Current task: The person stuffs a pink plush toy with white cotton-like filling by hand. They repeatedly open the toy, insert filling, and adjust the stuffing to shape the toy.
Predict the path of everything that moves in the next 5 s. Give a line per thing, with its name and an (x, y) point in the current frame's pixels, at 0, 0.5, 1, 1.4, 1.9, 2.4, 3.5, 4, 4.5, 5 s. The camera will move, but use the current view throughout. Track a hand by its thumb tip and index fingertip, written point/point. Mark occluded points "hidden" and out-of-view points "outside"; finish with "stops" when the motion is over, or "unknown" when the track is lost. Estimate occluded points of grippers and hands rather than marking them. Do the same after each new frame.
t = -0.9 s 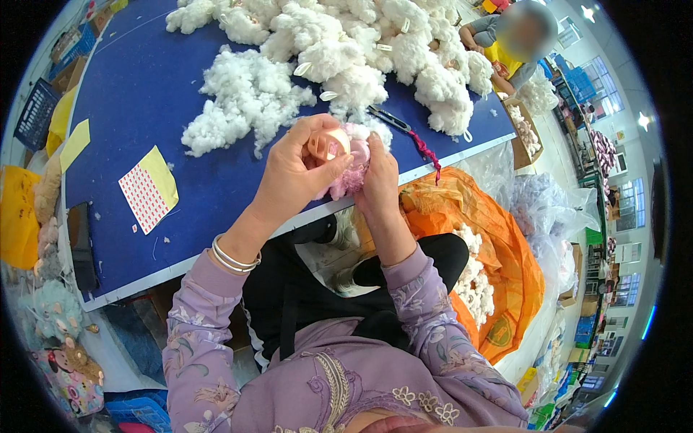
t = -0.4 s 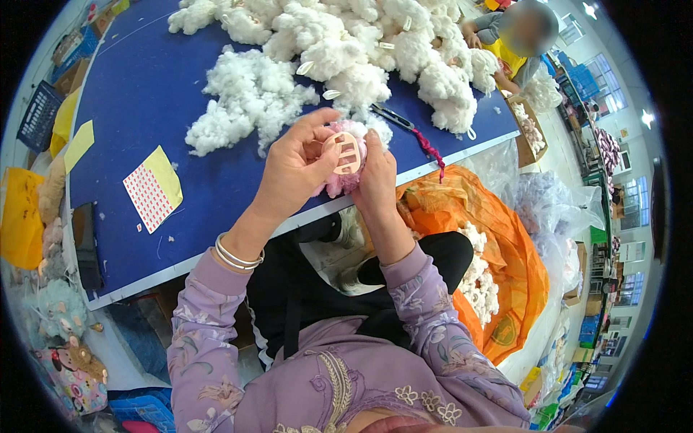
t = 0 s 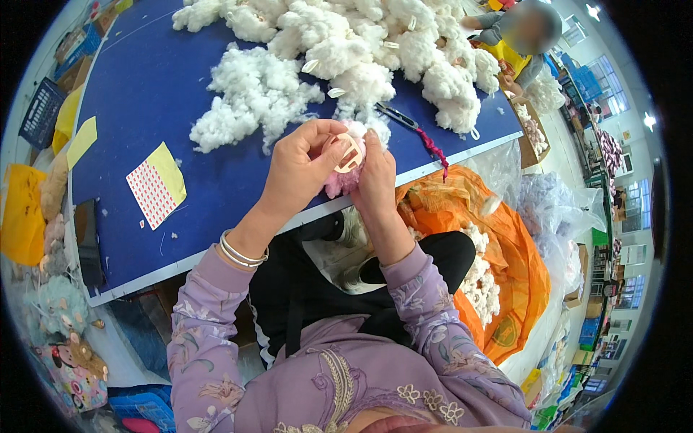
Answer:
pink plush toy: (344, 166) (338, 164) (344, 162) (345, 164) (349, 164) (346, 157) (354, 156) (355, 152) (353, 158) (350, 162)
beige slotted plastic disc: (346, 153) (344, 150) (351, 153) (354, 155) (360, 157) (355, 163) (364, 161) (359, 151) (320, 120) (326, 121)
small tuft of white filling: (376, 129) (369, 126) (371, 126) (373, 127) (380, 128) (380, 128) (380, 129) (380, 129) (393, 129) (383, 130)
left hand: (342, 143)/(342, 131) (340, 141)/(336, 131) (344, 151)/(348, 132) (359, 170)/(356, 139) (364, 177)/(363, 140) (364, 179)/(346, 141) (371, 183)/(357, 143) (374, 173)/(353, 126) (327, 135)/(326, 107) (343, 155)/(333, 143)
right hand: (375, 129)/(347, 133) (367, 127)/(339, 132) (376, 128)/(346, 130) (377, 131)/(350, 128) (382, 129)/(354, 133) (382, 134)/(353, 133) (385, 137)/(356, 132) (384, 137)/(356, 127) (396, 132)/(367, 123) (387, 134)/(357, 131)

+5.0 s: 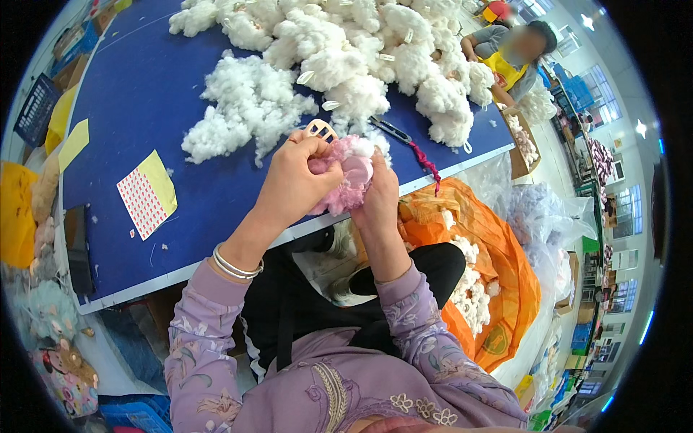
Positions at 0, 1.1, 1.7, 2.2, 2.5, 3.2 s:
pink plush toy: (342, 175) (341, 194) (355, 186) (355, 174) (352, 184) (356, 189)
beige slotted plastic disc: (319, 134) (320, 134) (372, 173) (366, 175) (368, 179) (371, 167)
small tuft of white filling: (377, 144) (384, 153) (400, 154) (404, 155) (404, 151) (391, 128)
left hand: (336, 169)/(327, 156) (333, 158)/(331, 148) (366, 184)/(367, 166) (362, 172)/(345, 161) (367, 172)/(357, 159) (354, 154)/(364, 147)
right hand: (380, 148)/(351, 144) (371, 157)/(356, 163) (378, 161)/(369, 156) (388, 157)/(373, 156) (387, 154)/(374, 152) (381, 150)/(363, 149)

